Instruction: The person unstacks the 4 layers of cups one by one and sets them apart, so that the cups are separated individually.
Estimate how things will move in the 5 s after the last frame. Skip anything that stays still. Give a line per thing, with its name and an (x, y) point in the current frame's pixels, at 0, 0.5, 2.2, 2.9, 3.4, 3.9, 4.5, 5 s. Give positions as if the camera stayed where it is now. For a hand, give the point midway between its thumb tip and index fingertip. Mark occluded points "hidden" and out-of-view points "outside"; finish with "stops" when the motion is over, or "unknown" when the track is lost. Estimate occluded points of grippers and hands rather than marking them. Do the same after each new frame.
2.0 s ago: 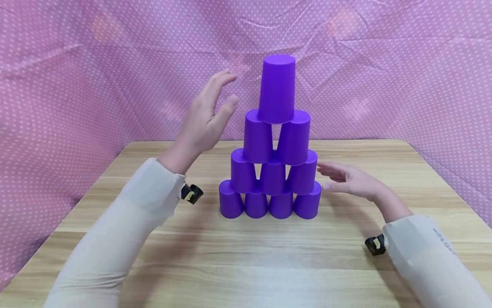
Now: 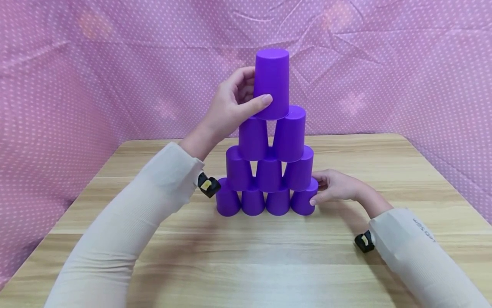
purple plastic cup: (271, 84) (272, 84) (210, 77) (178, 98) (160, 114) (163, 132) (158, 146) (157, 157)
left hand: (264, 86) (266, 89) (206, 82) (175, 101) (158, 117) (160, 134) (155, 148) (153, 158)

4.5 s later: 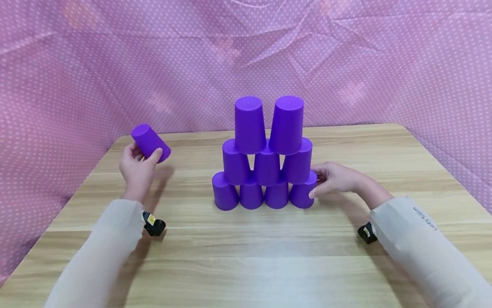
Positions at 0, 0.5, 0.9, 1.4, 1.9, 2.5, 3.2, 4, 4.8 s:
purple plastic cup: (151, 144) (151, 154) (157, 159) (154, 163) (152, 164) (154, 165) stops
left hand: (148, 145) (147, 155) (151, 161) (149, 164) (148, 165) (149, 164) (161, 117) (231, 107) (246, 114)

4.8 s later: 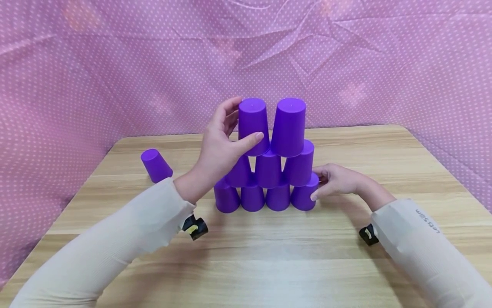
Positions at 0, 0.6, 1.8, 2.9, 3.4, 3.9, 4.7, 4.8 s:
purple plastic cup: (253, 127) (255, 126) (235, 117) (180, 113) (149, 114) (126, 120) (108, 145) (108, 149)
left hand: (248, 116) (249, 117) (227, 109) (173, 104) (141, 104) (117, 112) (98, 138) (98, 141)

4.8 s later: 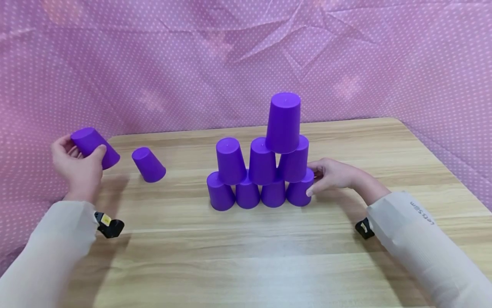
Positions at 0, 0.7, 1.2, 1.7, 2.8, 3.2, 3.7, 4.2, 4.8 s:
purple plastic cup: (95, 148) (109, 164) (117, 172) (136, 143) stops
left hand: (85, 140) (101, 157) (110, 164) (103, 168) (135, 130) (157, 120) (189, 113) (227, 119) (262, 118)

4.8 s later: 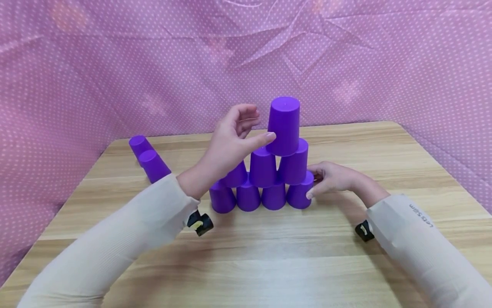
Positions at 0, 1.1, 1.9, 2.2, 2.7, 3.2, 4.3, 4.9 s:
purple plastic cup: (284, 126) (283, 126) (277, 121) (269, 116) (253, 113) (229, 109) (170, 116) (137, 125)
left hand: (262, 122) (283, 126) (277, 121) (269, 118) (252, 115) (230, 111) (171, 115) (140, 124)

